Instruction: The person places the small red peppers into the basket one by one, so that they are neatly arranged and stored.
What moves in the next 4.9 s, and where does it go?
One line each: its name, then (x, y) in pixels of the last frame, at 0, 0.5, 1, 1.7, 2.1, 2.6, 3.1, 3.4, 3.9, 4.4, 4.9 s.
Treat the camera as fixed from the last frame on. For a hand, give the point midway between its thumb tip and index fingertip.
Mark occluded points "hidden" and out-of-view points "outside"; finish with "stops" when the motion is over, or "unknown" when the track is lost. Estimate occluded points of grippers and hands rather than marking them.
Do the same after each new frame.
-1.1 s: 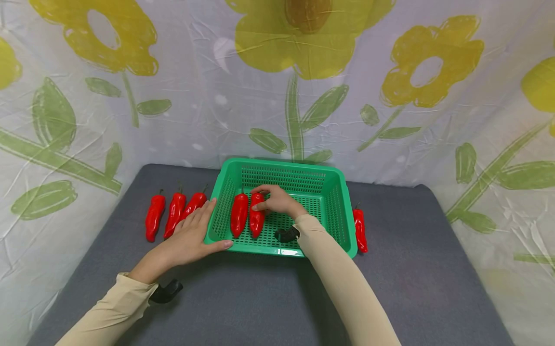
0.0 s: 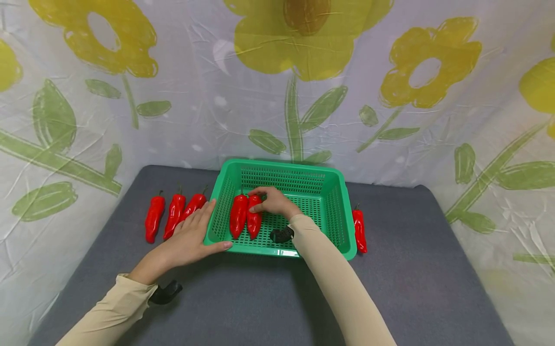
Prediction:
right hand: (244, 202) (244, 202) (243, 202) (247, 200) (256, 197) (279, 188) (310, 176) (330, 171) (355, 183) (355, 204) (352, 213)

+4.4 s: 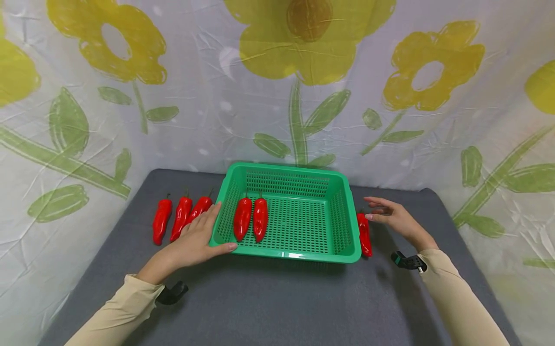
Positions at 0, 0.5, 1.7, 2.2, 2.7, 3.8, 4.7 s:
small red pepper: (365, 235) (365, 234) (365, 234) (365, 234) (366, 234) (371, 221) (359, 209)
right hand: (360, 207) (357, 216) (355, 219) (356, 219) (358, 218) (362, 205) (350, 192)

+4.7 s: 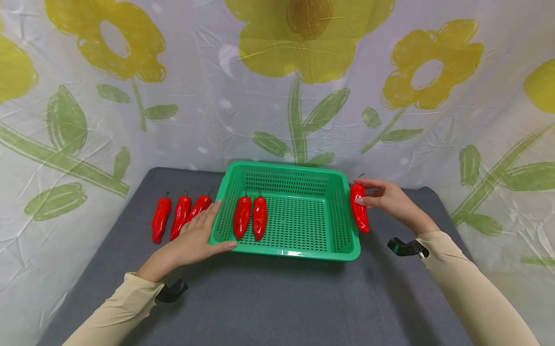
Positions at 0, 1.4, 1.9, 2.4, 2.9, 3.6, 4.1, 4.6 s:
small red pepper: (358, 208) (320, 206) (310, 207) (302, 208) (296, 209) (288, 213) (282, 217) (279, 217)
right hand: (349, 190) (311, 191) (302, 192) (294, 193) (288, 195) (280, 199) (273, 202) (270, 203)

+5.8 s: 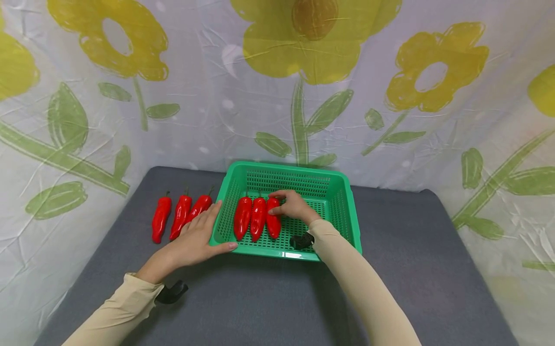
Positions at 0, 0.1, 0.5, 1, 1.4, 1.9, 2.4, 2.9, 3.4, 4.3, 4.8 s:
right hand: (264, 204) (264, 204) (263, 204) (263, 205) (263, 205) (265, 204) (276, 200) (294, 197) (326, 194) (344, 230) (343, 233)

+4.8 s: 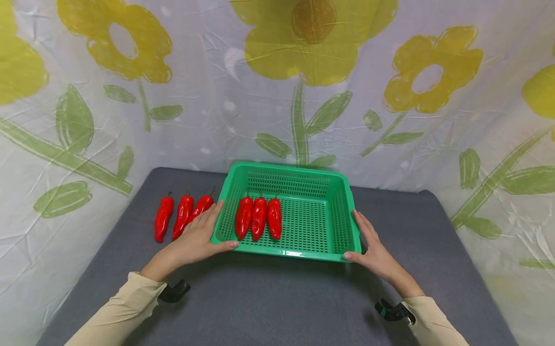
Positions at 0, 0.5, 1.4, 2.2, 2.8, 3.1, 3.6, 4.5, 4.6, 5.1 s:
left hand: (225, 221) (225, 221) (186, 194) (163, 192) (163, 201) stops

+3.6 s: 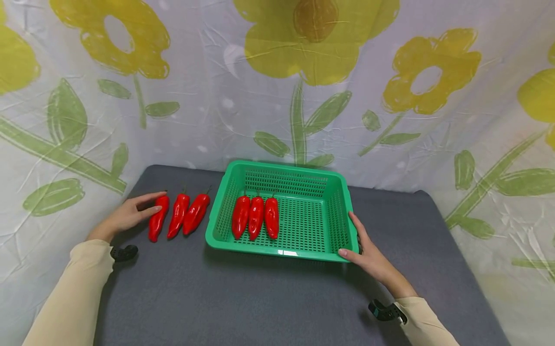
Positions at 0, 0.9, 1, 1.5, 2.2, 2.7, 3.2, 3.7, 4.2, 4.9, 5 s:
small red pepper: (158, 217) (158, 217) (158, 217) (158, 218) (157, 217) (157, 217) (154, 216) (156, 212) (160, 198) (181, 188) (184, 187)
left hand: (160, 201) (160, 203) (160, 203) (160, 202) (160, 205) (160, 204) (158, 204) (158, 198) (162, 185) (181, 174) (184, 174)

